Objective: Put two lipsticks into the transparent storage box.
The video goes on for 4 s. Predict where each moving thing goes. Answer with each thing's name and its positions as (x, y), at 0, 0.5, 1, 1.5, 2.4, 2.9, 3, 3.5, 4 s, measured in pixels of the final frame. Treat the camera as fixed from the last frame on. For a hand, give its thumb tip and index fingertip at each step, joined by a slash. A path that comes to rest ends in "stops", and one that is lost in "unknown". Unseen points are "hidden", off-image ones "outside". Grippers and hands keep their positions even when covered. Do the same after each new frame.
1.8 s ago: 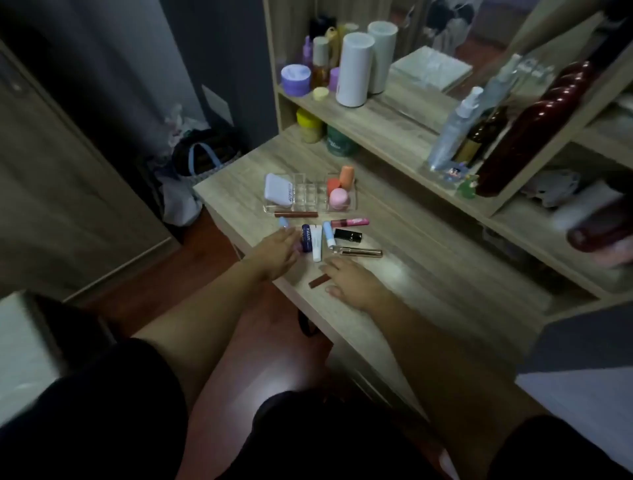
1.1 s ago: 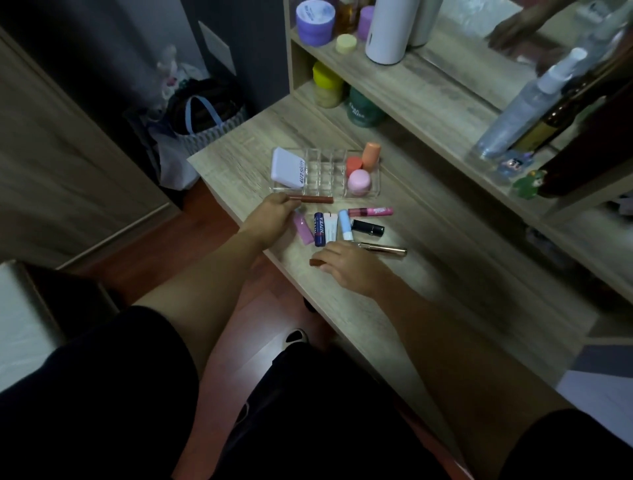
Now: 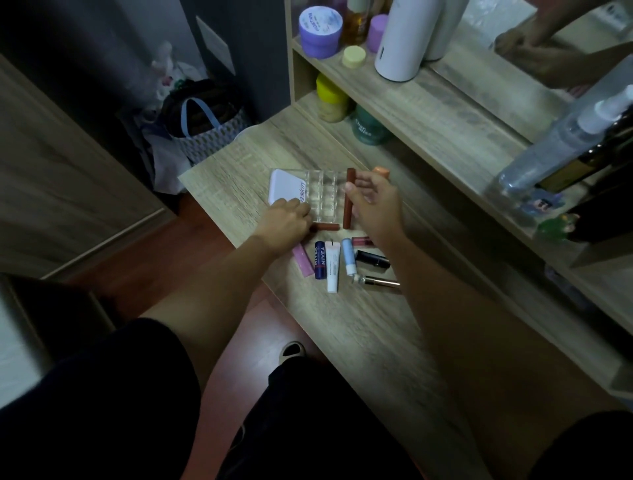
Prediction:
slim brown lipstick: (349, 198) (352, 166) (334, 160) (334, 164) (333, 167) (336, 166) (336, 166) (336, 167) (334, 161)
slim brown lipstick: (320, 227) (314, 214) (305, 171) (313, 162) (316, 167) (314, 169) (316, 168) (315, 161) (313, 161)
left hand: (293, 238)/(289, 235) (303, 214)/(293, 204) (296, 169)/(295, 163) (316, 172)/(312, 161) (317, 179)/(315, 167) (310, 180)/(310, 164) (305, 180)/(305, 160) (318, 165)/(314, 147) (315, 166)/(314, 154)
right hand: (347, 188)/(352, 176) (356, 155)/(360, 141) (339, 160)/(340, 146) (332, 173)/(333, 161) (332, 177)/(332, 165) (335, 180)/(335, 168) (336, 179)/(338, 162) (339, 170)/(336, 154) (335, 168)/(331, 150)

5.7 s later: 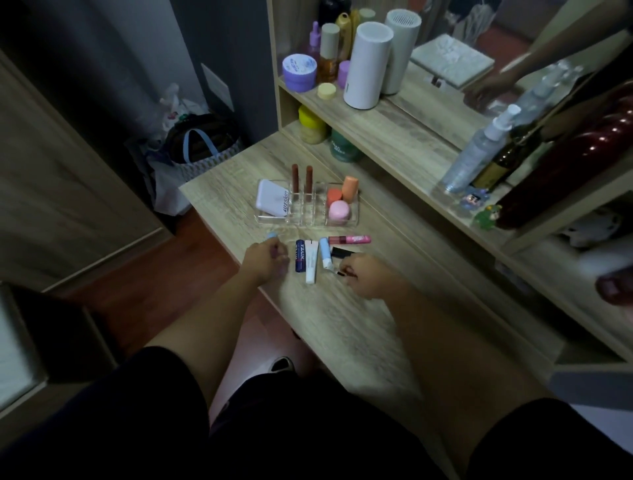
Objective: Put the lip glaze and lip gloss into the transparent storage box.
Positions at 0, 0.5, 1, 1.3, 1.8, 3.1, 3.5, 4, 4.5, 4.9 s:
pink and blue lip glaze: (278, 249) (280, 194) (283, 187) (290, 187) (295, 188) stops
gold lip gloss with silver cap: (349, 275) (341, 172) (328, 175) (324, 184) stops
white squeeze tube: (311, 261) (311, 261) (311, 261) (311, 261) (311, 261) (311, 257) (314, 252) (292, 206) (292, 190) (302, 185)
pink lip gloss: (349, 240) (349, 240) (349, 240) (349, 240) (349, 240) (338, 239) (344, 228) (341, 209) (337, 191) (328, 184)
left hand: (282, 258)/(279, 252) (280, 189)/(278, 179) (279, 187)/(280, 177) (289, 192)/(292, 181) (293, 193)/(294, 185) (322, 265)/(305, 266) (319, 263)/(303, 262) (291, 221)/(302, 211) (291, 179)/(285, 162) (303, 172)/(301, 171)
right hand: (349, 273)/(343, 273) (342, 167)/(348, 149) (332, 174)/(333, 155) (326, 182)/(323, 170) (323, 181)/(322, 171) (347, 241)/(340, 236) (349, 230)/(338, 218) (338, 213)/(336, 196) (338, 192)/(341, 181) (332, 187)/(334, 175)

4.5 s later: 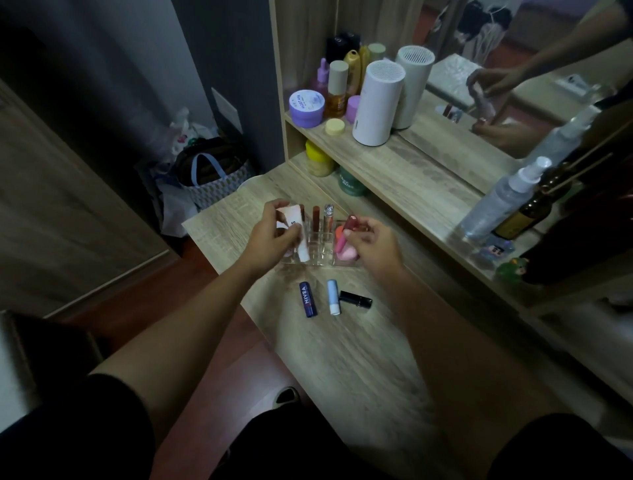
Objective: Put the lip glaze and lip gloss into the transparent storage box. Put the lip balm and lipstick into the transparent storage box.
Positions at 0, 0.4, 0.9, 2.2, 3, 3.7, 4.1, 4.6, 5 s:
white squeeze tube: (298, 232) (308, 225) (314, 230) stops
pink lip gloss: (345, 234) (336, 226) (333, 233) stops
dark blue lip balm: (308, 299) (308, 299) (308, 299) (305, 300) (297, 290) (295, 243) (295, 246) stops
light blue lip balm: (333, 297) (333, 297) (333, 297) (331, 294) (328, 285) (315, 243) (313, 249) stops
left hand: (296, 223)/(290, 205) (309, 216)/(307, 213) (315, 221)/(312, 217) (311, 297)/(302, 279) (300, 281)/(298, 272) (299, 249)/(295, 241) (297, 251)/(294, 242) (292, 257)/(288, 244) (313, 302)/(311, 280)
right hand: (347, 235)/(350, 222) (340, 230)/(342, 217) (335, 238)/(335, 225) (327, 302)/(328, 275) (325, 283)/(322, 267) (318, 247)/(320, 242) (312, 252)/(312, 241) (317, 261)/(320, 240) (355, 300)/(357, 278)

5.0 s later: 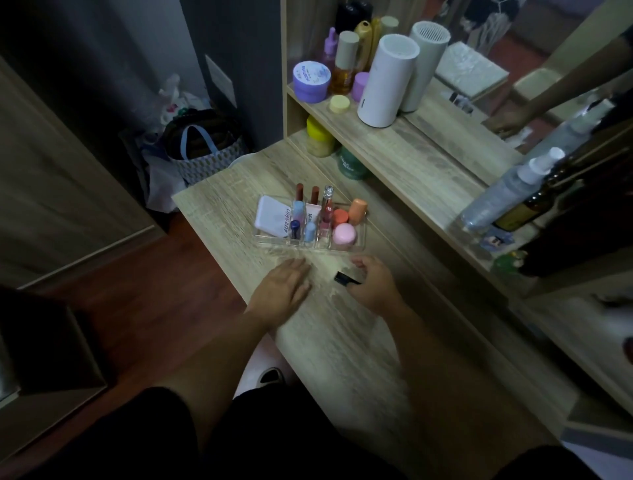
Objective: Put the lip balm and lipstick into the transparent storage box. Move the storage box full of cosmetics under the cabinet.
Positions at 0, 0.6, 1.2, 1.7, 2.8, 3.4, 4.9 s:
slim brown lipstick: (315, 195) (315, 195) (315, 195) (315, 195) (315, 195) (315, 195) (342, 214)
slim brown lipstick: (299, 192) (299, 192) (299, 192) (299, 192) (299, 192) (299, 192) (328, 208)
pink and blue lip glaze: (298, 210) (298, 210) (298, 210) (298, 210) (298, 210) (298, 210) (322, 225)
gold lip gloss with silver cap: (327, 196) (327, 196) (327, 196) (327, 196) (327, 196) (327, 196) (356, 216)
white squeeze tube: (313, 213) (313, 213) (313, 213) (313, 213) (313, 213) (313, 213) (336, 232)
pink lip gloss: (326, 216) (326, 216) (326, 216) (326, 216) (326, 216) (326, 216) (349, 236)
dark blue lip balm: (295, 230) (295, 230) (295, 230) (295, 230) (295, 230) (295, 230) (314, 244)
light blue lip balm: (310, 232) (310, 232) (310, 232) (310, 232) (310, 232) (310, 232) (328, 249)
black lipstick: (347, 280) (333, 239) (323, 228) (323, 232) (324, 233) (325, 232) (343, 254)
transparent storage box: (311, 225) (311, 225) (311, 225) (311, 225) (311, 225) (311, 225) (332, 243)
left hand: (307, 284)/(306, 262) (306, 291)/(300, 263) (305, 293)/(300, 264) (305, 292)/(300, 264) (306, 291)/(299, 264) (306, 288)/(300, 261) (287, 244)/(290, 221)
right hand: (350, 285)/(352, 263) (333, 246)/(337, 238) (324, 240)/(324, 227) (325, 242)/(326, 231) (329, 239)/(332, 238) (336, 240)/(337, 237) (357, 278)/(387, 250)

